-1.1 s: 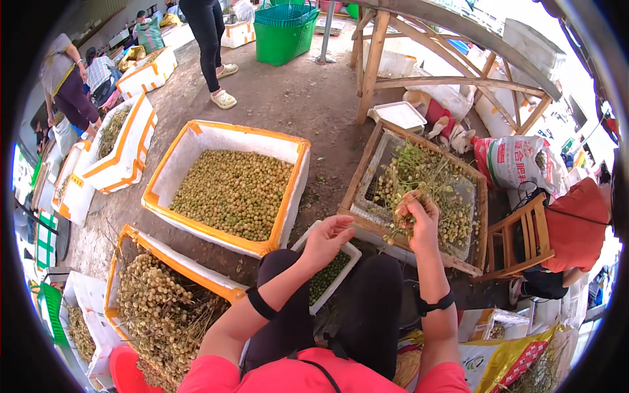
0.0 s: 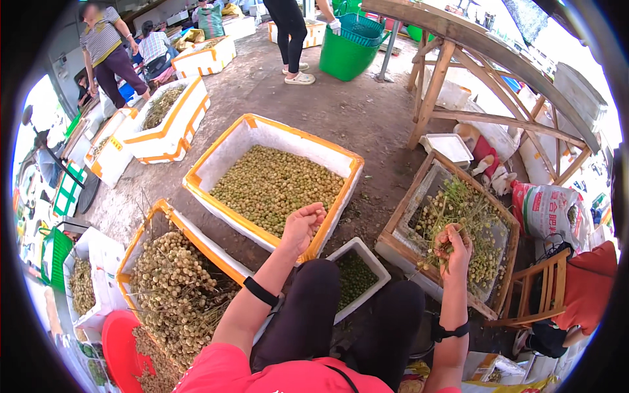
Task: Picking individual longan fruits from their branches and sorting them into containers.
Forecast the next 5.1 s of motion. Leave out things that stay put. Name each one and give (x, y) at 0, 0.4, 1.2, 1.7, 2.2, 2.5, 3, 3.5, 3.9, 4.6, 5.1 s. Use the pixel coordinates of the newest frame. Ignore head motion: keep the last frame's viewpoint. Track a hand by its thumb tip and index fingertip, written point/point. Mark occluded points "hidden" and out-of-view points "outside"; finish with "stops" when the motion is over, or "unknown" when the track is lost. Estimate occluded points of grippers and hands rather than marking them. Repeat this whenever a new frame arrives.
bunch of longan twigs: (449, 243) (452, 242) (426, 230) (406, 220) (413, 245) (432, 240) (453, 254) (458, 245) (463, 243) (466, 245) (446, 231)
left hand: (318, 216)/(324, 206) (309, 208)/(311, 199) (191, 366)/(196, 359) (193, 357)/(191, 351) (391, 257)/(390, 247) (410, 252)/(410, 246) (431, 252)/(430, 245) (426, 250)/(430, 235) (424, 244)/(431, 239) (437, 248)/(440, 244) (407, 231)/(412, 223)
right hand: (455, 228)/(451, 230) (458, 223)/(453, 227) (417, 187)/(414, 194) (416, 202)/(411, 208) (406, 242)/(405, 239) (420, 245)/(422, 240) (441, 248)/(440, 246) (453, 240)/(451, 236) (463, 233)/(461, 229) (469, 237)/(468, 233) (447, 218)/(441, 219)

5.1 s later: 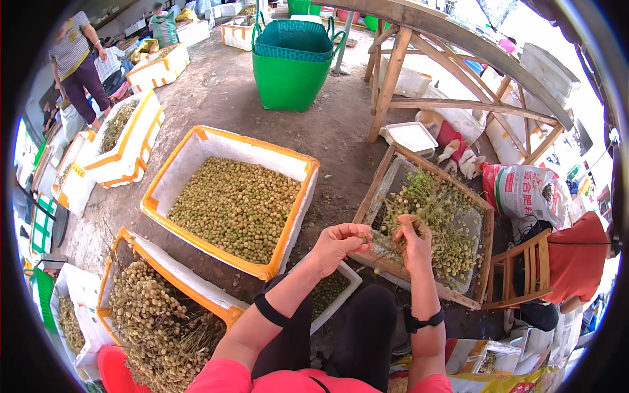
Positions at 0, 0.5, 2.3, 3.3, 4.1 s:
bunch of longan twigs: (406, 233) (372, 235) (390, 232) (384, 247) (404, 231)
left hand: (361, 240)/(366, 231) (354, 233)/(361, 225) (300, 231)/(304, 222) (333, 237)/(334, 227) (335, 241)/(338, 232)
right hand: (405, 219)/(400, 220) (365, 241)/(364, 239) (386, 224)/(381, 218) (383, 233)/(373, 241) (391, 228)/(393, 226)

